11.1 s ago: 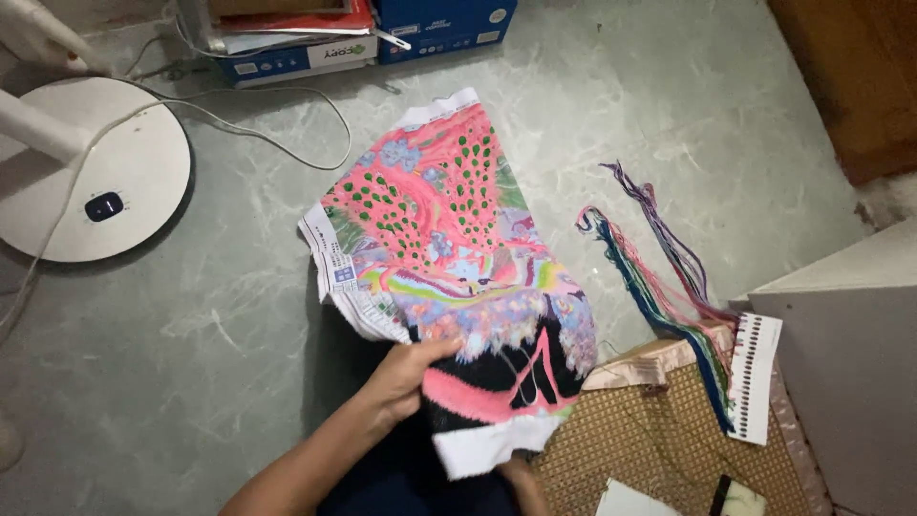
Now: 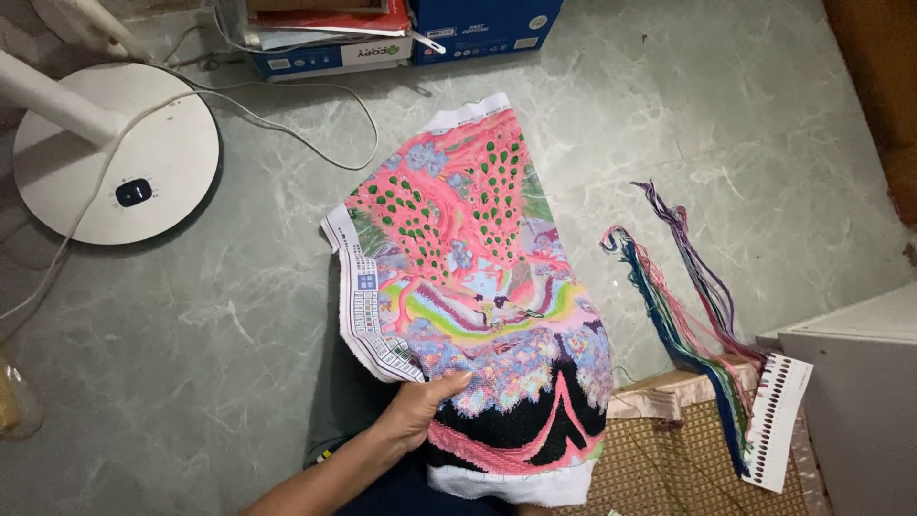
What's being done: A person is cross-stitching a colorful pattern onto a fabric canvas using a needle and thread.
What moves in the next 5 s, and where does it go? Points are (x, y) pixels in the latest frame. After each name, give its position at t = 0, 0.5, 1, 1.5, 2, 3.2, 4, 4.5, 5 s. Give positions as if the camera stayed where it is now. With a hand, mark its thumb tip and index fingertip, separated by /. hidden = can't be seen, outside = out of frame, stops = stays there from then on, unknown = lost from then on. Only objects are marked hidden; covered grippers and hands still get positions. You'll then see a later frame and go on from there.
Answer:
colorful cross-stitch fabric canvas: (470, 298) (473, 299) (462, 300) (454, 299) (499, 331) (491, 330) (495, 324) stops
left hand: (464, 381)/(469, 382) (467, 385)/(469, 379) (460, 401)/(473, 379) (443, 412)/(466, 376) (458, 432)/(472, 422) (465, 406)/(481, 381) (463, 395)/(474, 382) (466, 413)/(480, 393) (470, 393)/(478, 388)

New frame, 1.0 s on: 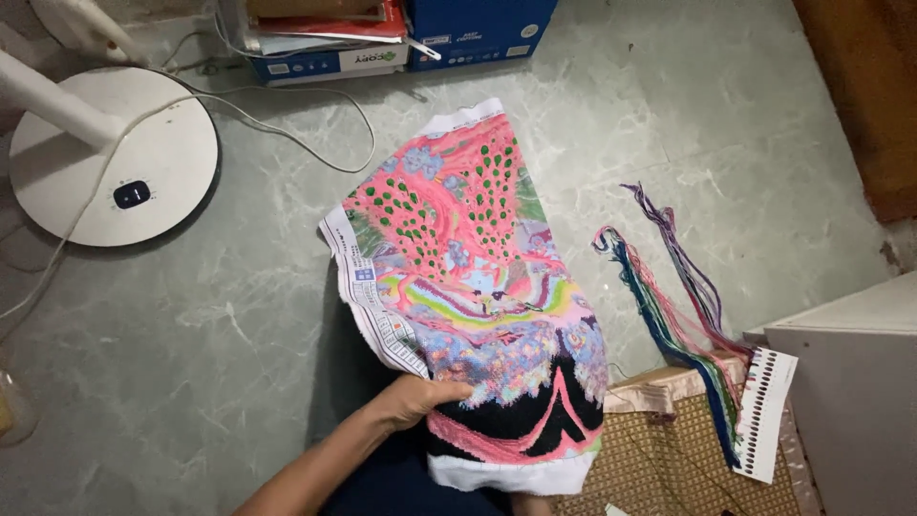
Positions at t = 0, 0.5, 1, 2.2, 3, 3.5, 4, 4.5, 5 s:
colorful cross-stitch fabric canvas: (466, 295) (457, 294) (502, 326) (494, 325) (498, 320) stops
sewing needle with thread: hidden hidden hidden hidden hidden (511, 381) (510, 392) (500, 402) (496, 398)
left hand: (464, 394)/(476, 373) (448, 405)/(470, 371) (463, 424)/(475, 415) (468, 399)/(484, 375) (467, 389)/(477, 377) (470, 407)/(483, 387) (474, 387)/(481, 382) (477, 398)/(483, 396) (477, 399)/(485, 393)

